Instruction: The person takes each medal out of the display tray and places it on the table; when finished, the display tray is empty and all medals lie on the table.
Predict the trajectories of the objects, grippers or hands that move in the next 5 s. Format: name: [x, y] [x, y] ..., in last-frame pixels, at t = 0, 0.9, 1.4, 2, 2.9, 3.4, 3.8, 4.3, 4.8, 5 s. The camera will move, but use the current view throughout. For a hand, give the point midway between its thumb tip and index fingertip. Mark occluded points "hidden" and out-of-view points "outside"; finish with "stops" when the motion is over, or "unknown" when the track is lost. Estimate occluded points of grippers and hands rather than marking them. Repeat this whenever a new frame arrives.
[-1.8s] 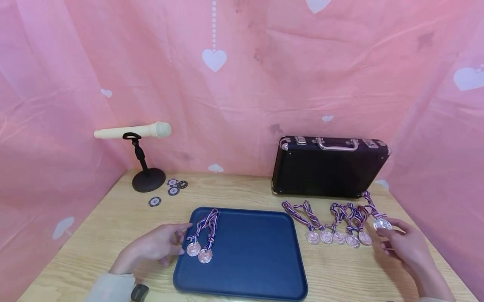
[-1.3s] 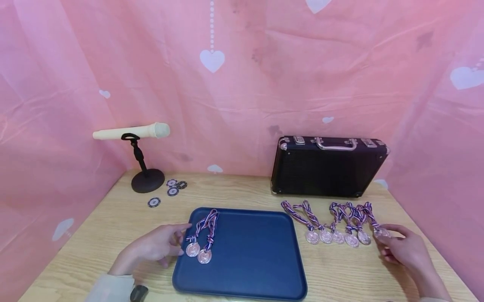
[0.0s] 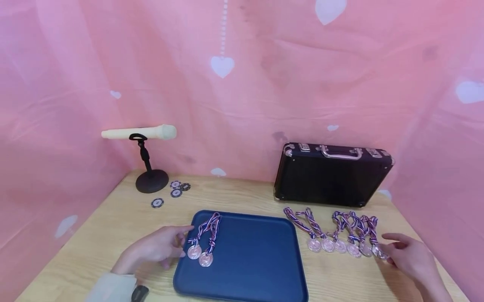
medal with striped ribbon: [206, 258] [206, 258] [206, 258] [208, 258] [226, 251] [237, 246] [246, 239] [282, 225] [336, 219] [353, 220]

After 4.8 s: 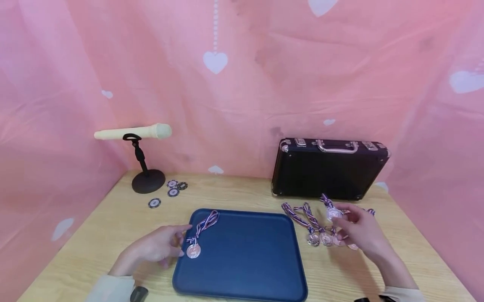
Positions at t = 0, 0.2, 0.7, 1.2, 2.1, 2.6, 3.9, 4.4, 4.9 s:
medal with striped ribbon: [334, 214] [351, 214] [390, 217] [396, 243] [389, 242] hidden [389, 244] stops
medal with striped ribbon: [194, 251] [194, 251] [194, 251] [194, 251] [194, 251] [194, 251] [193, 251] [204, 247] [210, 243]
right hand: [340, 214] [354, 216] [395, 218] [405, 240] [403, 235] [377, 213] [203, 250] [212, 251] [219, 246]

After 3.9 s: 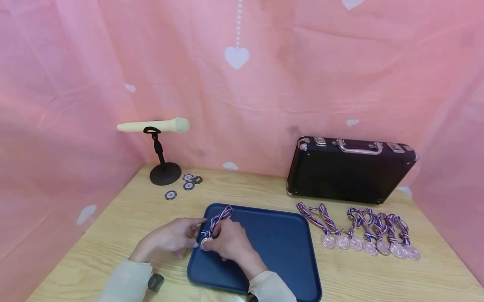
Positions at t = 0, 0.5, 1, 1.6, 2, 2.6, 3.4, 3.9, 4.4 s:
medal with striped ribbon: [206, 244] [217, 241] [223, 238] [239, 229] [256, 224] [299, 211] [384, 210] [408, 209] hidden
right hand: [216, 244] [225, 246] [232, 241] [246, 230] [261, 222] [304, 210] [391, 209] [417, 210] unknown

